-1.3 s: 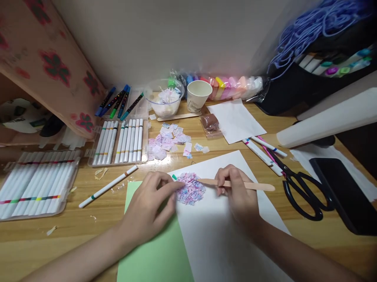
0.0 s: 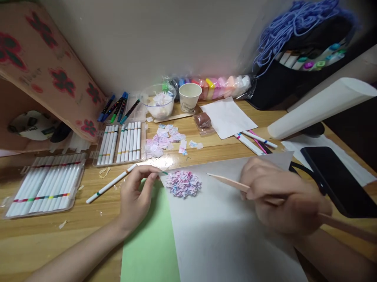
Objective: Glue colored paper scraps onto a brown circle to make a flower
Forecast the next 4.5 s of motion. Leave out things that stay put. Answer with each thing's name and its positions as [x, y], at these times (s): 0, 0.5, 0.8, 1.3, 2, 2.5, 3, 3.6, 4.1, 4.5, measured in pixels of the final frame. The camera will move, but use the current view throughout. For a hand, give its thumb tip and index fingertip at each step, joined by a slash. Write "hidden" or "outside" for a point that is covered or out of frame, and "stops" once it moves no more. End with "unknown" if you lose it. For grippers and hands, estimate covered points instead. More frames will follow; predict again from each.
white paper sheet with scrap flower: [231, 231] [220, 221] [216, 200] [213, 184] [219, 188] [220, 198] [226, 191] [223, 185] [217, 218] [221, 215]
wooden craft stick: [283, 202] [313, 164] hidden hidden hidden hidden hidden hidden hidden hidden
left hand: [155, 174]/[158, 172] [149, 164]/[149, 163] [144, 144]/[145, 145] [176, 116]/[190, 136] [209, 176]/[201, 160] [190, 150]/[189, 146] [170, 136]/[176, 146] [210, 195]/[206, 184] [202, 225]/[195, 202] [201, 224]/[187, 205]
right hand: [309, 204]/[248, 206] [297, 143]/[259, 137] [270, 161]/[247, 154] [286, 184]/[259, 176] [282, 179]/[259, 169] [270, 183]/[249, 170] [275, 176]/[256, 165] [314, 166]/[288, 174] [276, 223]/[252, 211] [332, 178]/[353, 164]

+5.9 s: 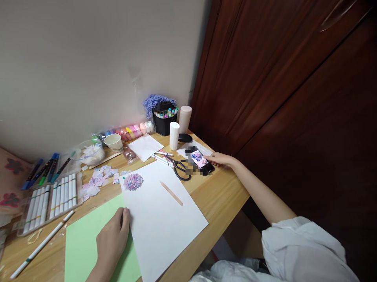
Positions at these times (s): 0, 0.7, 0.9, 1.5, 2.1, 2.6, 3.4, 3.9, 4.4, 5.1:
wooden craft stick: [172, 193] [172, 193] [172, 193] [152, 201] [153, 210] [154, 206] [156, 201] [167, 177] [171, 179] [171, 179]
white marker with green tip: [44, 244] [44, 244] [44, 244] [44, 244] [51, 243] [134, 206] [186, 210] [182, 189] [148, 189] [147, 190]
white marker cap: [69, 215] [69, 215] [69, 215] [69, 215] [71, 220] [123, 216] [124, 228] [137, 232] [126, 237] [126, 235]
left hand: [127, 211]/[127, 221] [128, 210]/[125, 223] [127, 212]/[124, 226] [120, 215]/[119, 228] [40, 258]/[38, 260] [111, 223]/[115, 221] [121, 229]/[124, 247] [131, 238]/[137, 234] [121, 241]/[132, 227] [119, 239]/[132, 225]
right hand: [203, 154]/[210, 159] [170, 199]/[171, 201] [158, 205]/[161, 206] [159, 196]/[163, 201] [154, 194]/[157, 201] [140, 215]/[138, 200] [173, 215]/[165, 218] [171, 188]/[164, 186] [139, 195]/[138, 195] [138, 195]/[136, 196]

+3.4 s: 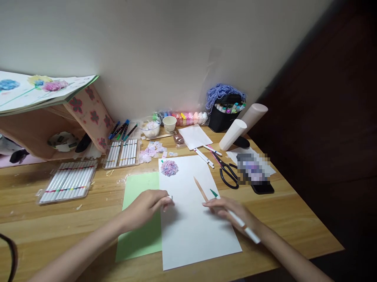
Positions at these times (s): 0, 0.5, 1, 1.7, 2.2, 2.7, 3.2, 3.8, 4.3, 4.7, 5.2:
wooden craft stick: [201, 190] [214, 173] [217, 177] stops
white marker with green tip: [236, 217] [229, 192] [192, 175] stops
white marker cap: [170, 198] [174, 207] [166, 205] [166, 203] [166, 202] [166, 202] [166, 202] [166, 201] stops
left hand: [173, 199]/[170, 214] [172, 210]/[176, 209] [165, 207]/[174, 200] [164, 205]/[174, 199] [164, 204]/[174, 199] [164, 204]/[173, 199] [164, 204]/[173, 199] [164, 204]/[174, 198] [163, 203]/[174, 197] stops
right hand: [219, 214]/[208, 211] [218, 186]/[209, 179] [183, 177]/[182, 177] stops

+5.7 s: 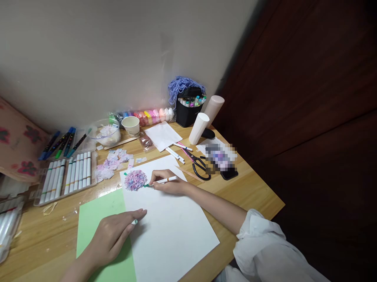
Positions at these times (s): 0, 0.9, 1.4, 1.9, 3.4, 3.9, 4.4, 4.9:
white marker with green tip: [163, 181] [149, 206] [149, 229] [83, 202] [73, 210] stops
white marker cap: [135, 222] [129, 211] [129, 233] [71, 214] [62, 220] stops
plastic bag of brown clay: [145, 141] [145, 141] [145, 141] [145, 141] [150, 144] [142, 149] [139, 149] [145, 144]
left hand: [130, 227]/[143, 214] [131, 213]/[134, 211] [124, 232]/[127, 235] [72, 218]/[74, 219] [136, 155]/[137, 161] [142, 149]/[143, 156] [143, 143]/[141, 147] [144, 143]/[143, 148]
right hand: [154, 187]/[153, 187] [145, 209]/[144, 209] [141, 232]/[130, 227] [156, 159]/[153, 161] [153, 146]/[152, 147] [144, 153]/[143, 154] [139, 150]/[133, 146] [151, 143]/[147, 144]

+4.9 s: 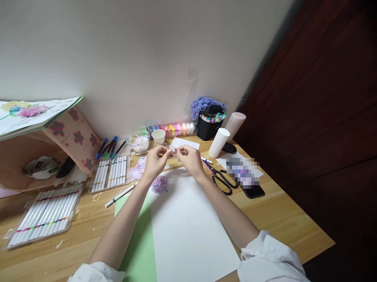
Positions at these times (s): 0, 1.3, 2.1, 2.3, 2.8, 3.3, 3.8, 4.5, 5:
plastic bag of brown clay: [171, 152] [172, 153] [168, 156] [167, 157] [157, 149] [165, 153] [167, 157] [164, 153] [164, 153]
left hand: [172, 150]/[171, 155] [171, 144]/[173, 153] [171, 146]/[169, 157] [174, 149]/[171, 159] [157, 141]/[160, 145] [169, 148]/[170, 150] [177, 158]/[177, 157] [170, 150]/[169, 150] [174, 151]/[170, 151]
right hand: [177, 151]/[174, 152] [174, 157]/[170, 145] [169, 159]/[166, 155] [170, 161]/[169, 160] [200, 135]/[198, 133] [177, 153]/[170, 147] [178, 154]/[178, 157] [188, 145]/[193, 155] [175, 152]/[175, 157]

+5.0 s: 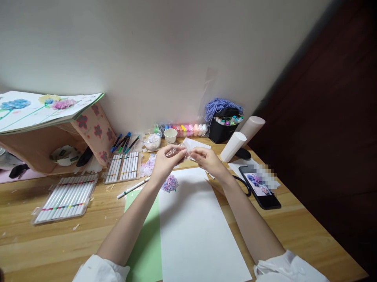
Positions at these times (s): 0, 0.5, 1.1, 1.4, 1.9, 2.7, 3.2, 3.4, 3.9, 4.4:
plastic bag of brown clay: [176, 152] [175, 156] [177, 158] [181, 153] [191, 145] stops
left hand: [188, 150]/[184, 150] [189, 153]/[184, 153] [187, 150]/[181, 156] [181, 147]/[178, 141] [193, 154]/[199, 159] [201, 159]/[203, 157] [211, 157]/[220, 155] [208, 171]/[212, 166] [205, 171]/[205, 173] [203, 169]/[203, 171]
right hand: [190, 152]/[188, 157] [187, 156]/[192, 165] [186, 161]/[195, 171] [191, 149]/[192, 160] [193, 152]/[185, 146] [199, 147]/[189, 137] [171, 172]/[171, 144] [194, 167]/[193, 145] [265, 193]/[257, 181] [264, 194]/[255, 183]

